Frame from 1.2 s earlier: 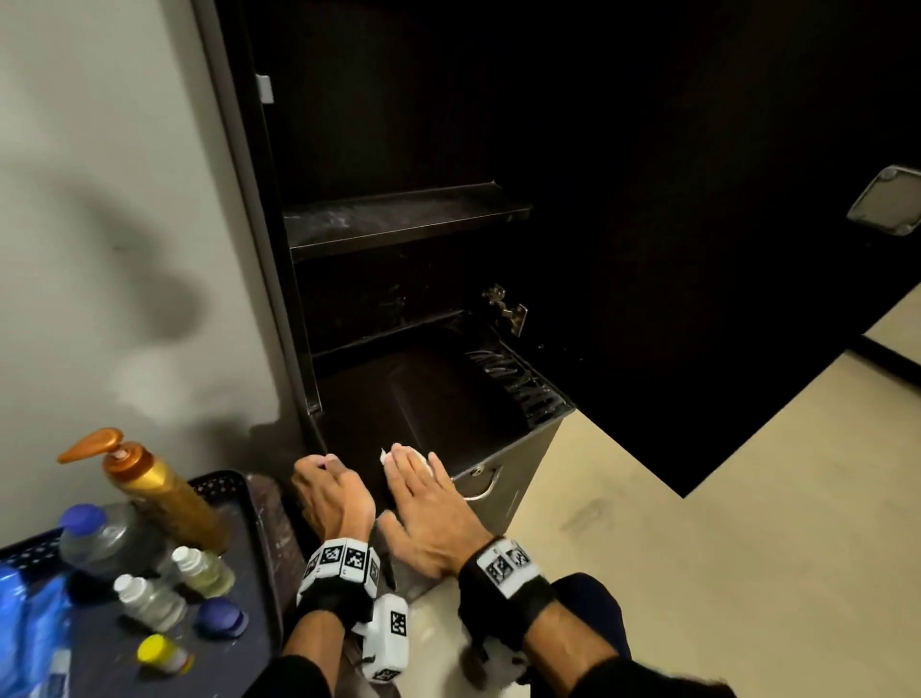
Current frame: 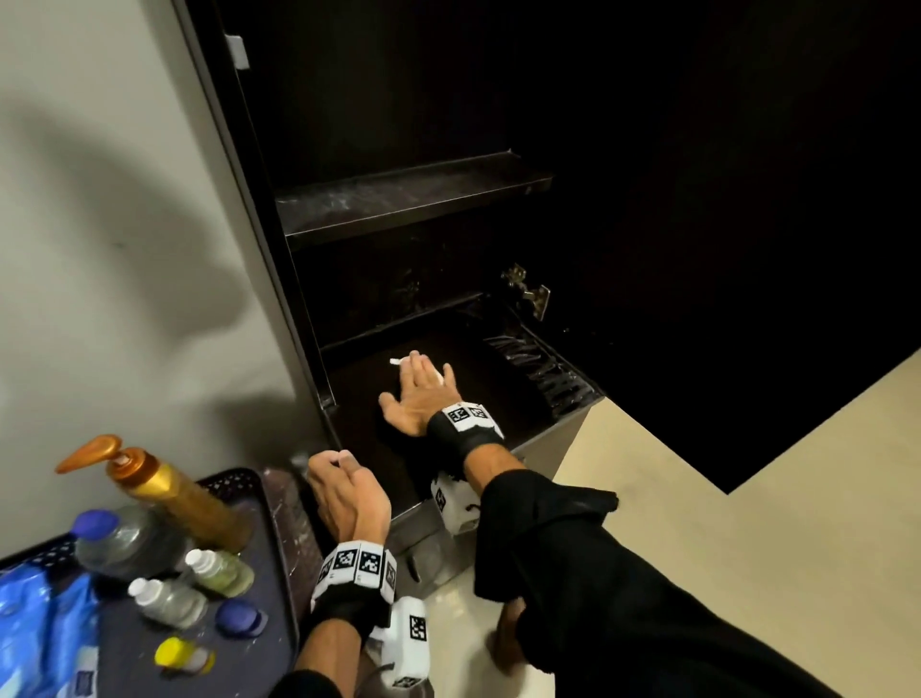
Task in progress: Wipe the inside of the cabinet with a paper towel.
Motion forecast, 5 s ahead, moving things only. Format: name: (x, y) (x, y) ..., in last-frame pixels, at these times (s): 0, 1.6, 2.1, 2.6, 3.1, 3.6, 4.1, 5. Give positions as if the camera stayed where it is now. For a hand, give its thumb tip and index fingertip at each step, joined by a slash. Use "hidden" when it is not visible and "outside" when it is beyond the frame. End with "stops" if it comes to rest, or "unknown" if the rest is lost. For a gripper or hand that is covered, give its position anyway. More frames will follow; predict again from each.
white paper towel: (409, 364) (393, 342) (429, 326) (462, 313) (542, 406) (428, 421) (463, 395) (519, 355)
right hand: (385, 396)/(409, 359) (369, 370)/(401, 341) (398, 320)/(457, 319) (422, 332)/(482, 315) (500, 423)/(557, 392) (397, 457)/(431, 407) (416, 321)/(464, 307) (482, 379)/(520, 341)

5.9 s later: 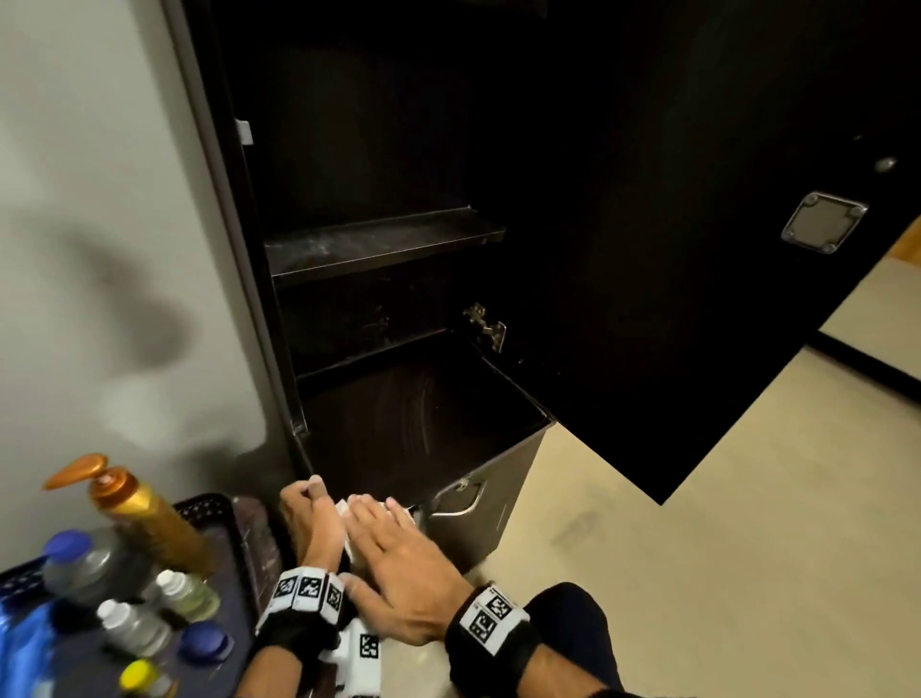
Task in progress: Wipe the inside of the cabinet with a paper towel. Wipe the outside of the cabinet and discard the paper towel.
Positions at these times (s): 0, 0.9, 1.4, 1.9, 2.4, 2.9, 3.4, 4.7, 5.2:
white paper towel: (350, 512) (412, 465) (395, 398) (493, 409) (366, 506) (617, 532) (720, 567) (428, 423) (452, 392)
dark mirrored cabinet door: (698, 223) (698, 223) (698, 223) (698, 223) (698, 223) (698, 223) (676, 287) (363, 367) (353, 367)
left hand: (312, 483)/(309, 488) (323, 508)/(314, 495) (321, 506)/(313, 493) (324, 503)/(318, 495) (312, 551)/(325, 538) (589, 466)/(580, 465) (744, 428)/(686, 392) (327, 421)/(299, 431) (302, 383)/(290, 410)
right hand: (347, 572)/(352, 502) (404, 496)/(419, 441) (340, 436)/(370, 410) (465, 418)/(497, 396) (344, 557)/(324, 507) (630, 528)/(611, 518) (733, 546)/(725, 546) (436, 425)/(430, 416) (421, 401)/(463, 386)

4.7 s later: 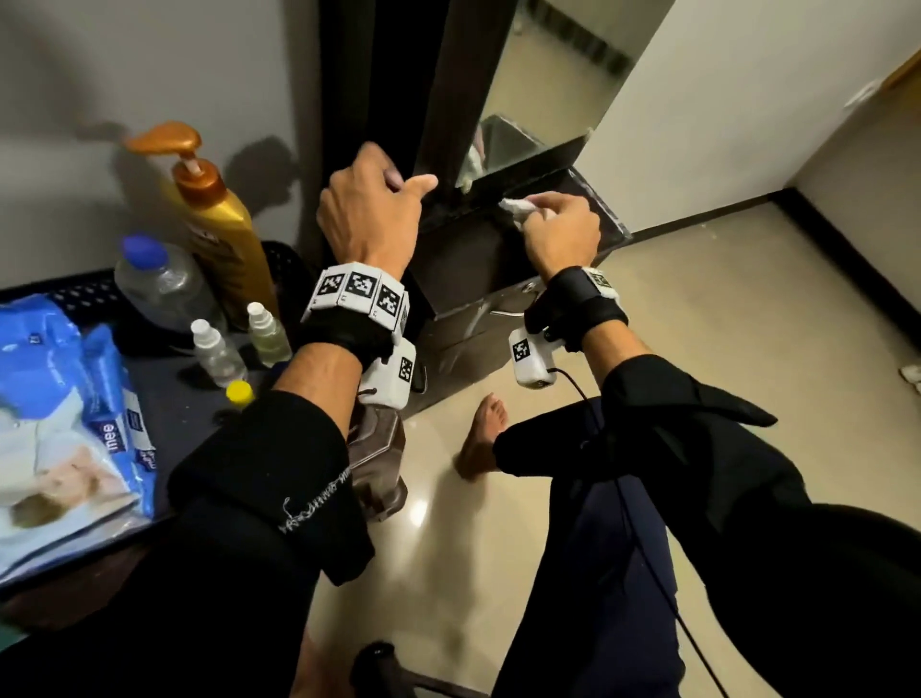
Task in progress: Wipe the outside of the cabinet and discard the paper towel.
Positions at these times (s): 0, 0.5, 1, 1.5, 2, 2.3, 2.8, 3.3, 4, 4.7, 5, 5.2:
white paper towel: (520, 210) (532, 188) (574, 166) (611, 219) (468, 257) (594, 219) (430, 259) (604, 206) (475, 264) (429, 294) (393, 354) (320, 408)
left hand: (433, 172)/(395, 181) (396, 121)/(372, 159) (387, 142)/(372, 171) (423, 249)/(418, 244) (412, 283)/(411, 252) (411, 283)/(411, 252) (405, 286)/(407, 248) (412, 285)/(403, 244) (410, 317)/(417, 285) (433, 376)/(433, 342) (349, 482)/(371, 467) (238, 556)/(256, 540)
right hand: (531, 213)/(522, 203) (500, 191)/(539, 187) (540, 156)/(563, 179) (573, 221)/(620, 226) (451, 302)/(474, 250) (572, 231)/(599, 213) (422, 307)/(426, 253) (589, 213)/(601, 224) (483, 308)/(475, 261) (468, 338)/(432, 294) (424, 361)/(393, 341) (333, 400)/(305, 382)

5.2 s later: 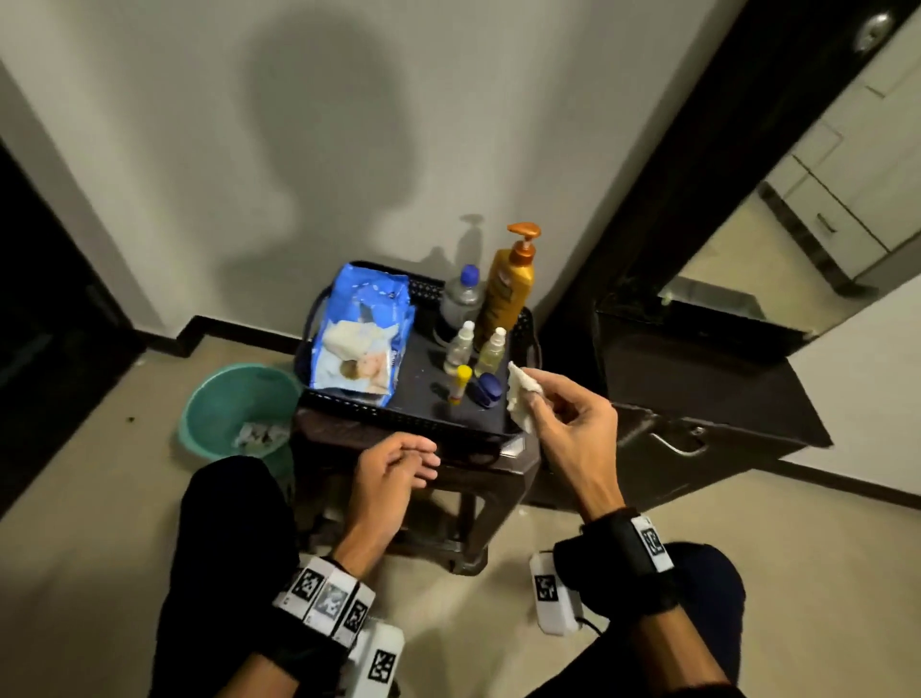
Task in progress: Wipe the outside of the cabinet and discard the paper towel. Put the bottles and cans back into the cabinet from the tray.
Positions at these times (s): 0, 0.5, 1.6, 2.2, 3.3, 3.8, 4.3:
white paper towel: (521, 393) (204, 365) hidden hidden hidden hidden hidden
dark mirrored cabinet door: (806, 202) (806, 202) (806, 202) (903, 178) outside outside outside
left hand: (414, 460)/(433, 454) (141, 423)/(159, 409) (471, 353)/(477, 364) (659, 269)/(644, 219) (840, 522)/(897, 502) (906, 569)/outside (657, 467)/(685, 470)
right hand: (530, 393)/(523, 373) (204, 364)/(208, 367) (504, 359)/(493, 366) (672, 329)/(662, 329) (830, 514)/(822, 525) outside (734, 482)/(739, 475)

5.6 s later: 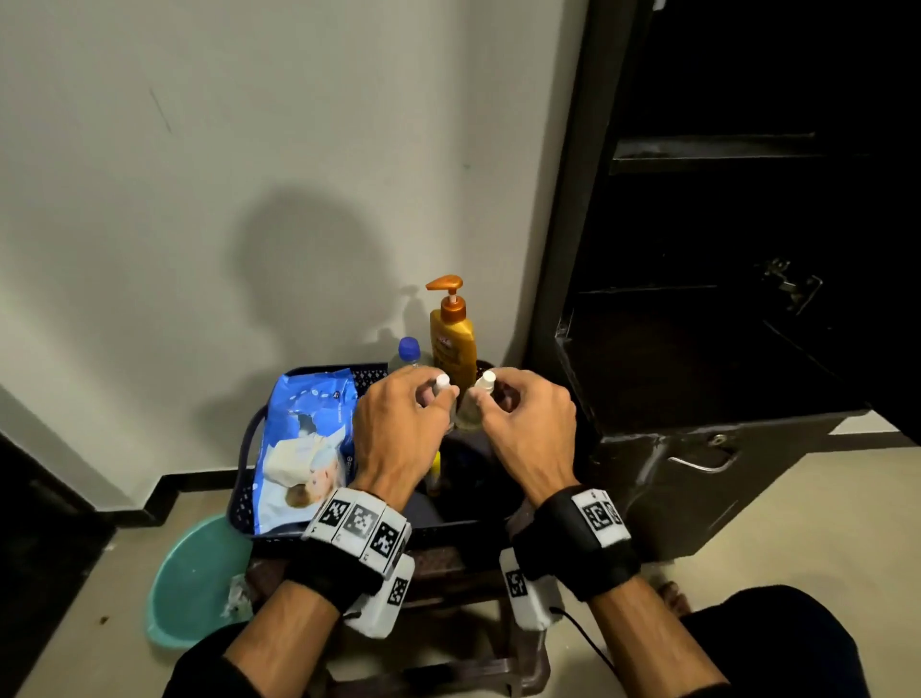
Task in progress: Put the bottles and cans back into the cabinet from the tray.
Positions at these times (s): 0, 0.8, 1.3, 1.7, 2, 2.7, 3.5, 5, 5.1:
small clear spray bottle: (442, 394) (709, 272) (701, 280) (713, 280) (719, 277) (717, 278) (631, 287) (626, 272) (626, 272)
small yellowish spray bottle: (476, 400) (747, 278) (739, 281) (737, 285) (739, 282) (736, 284) (663, 287) (662, 279) (662, 279)
left hand: (452, 388)/(444, 383) (739, 245)/(733, 244) (715, 250)/(707, 242) (737, 254)/(723, 251) (740, 256)/(711, 253) (735, 262)/(735, 240) (643, 253)/(635, 241) (432, 385)/(391, 346) (441, 390)/(410, 357)
right hand: (479, 385)/(486, 375) (760, 250)/(765, 257) (753, 249)/(768, 241) (751, 253)/(765, 245) (762, 255)/(768, 250) (751, 260)/(751, 250) (678, 259)/(673, 252) (433, 377)/(460, 344) (437, 372)/(458, 346)

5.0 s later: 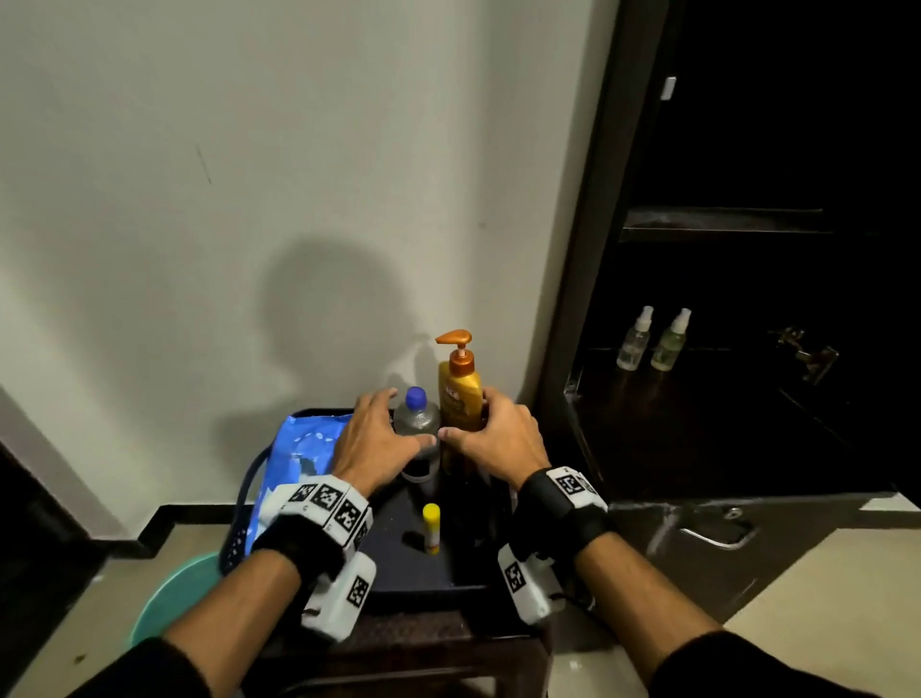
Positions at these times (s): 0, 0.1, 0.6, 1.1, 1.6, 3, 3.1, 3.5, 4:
clear bottle with blue cap: (416, 422) (419, 421) (437, 379) (702, 377) (736, 346) (719, 330) stops
orange pump bottle: (460, 394) (458, 393) (527, 371) (747, 395) (783, 344) (777, 312) stops
left hand: (437, 439)/(399, 395) (446, 443)/(417, 408) (472, 389)/(438, 363) (762, 387)/(720, 352) (783, 353)/(743, 324) (760, 326)/(748, 320) (742, 356)/(732, 362) (475, 433)/(472, 438) (444, 527)/(440, 515)
right hand: (438, 430)/(467, 398) (443, 425)/(465, 399) (517, 376)/(527, 368) (740, 365)/(759, 376) (767, 337)/(794, 322) (778, 350)/(779, 340) (761, 370)/(753, 367) (569, 450)/(562, 457) (461, 534)/(471, 509)

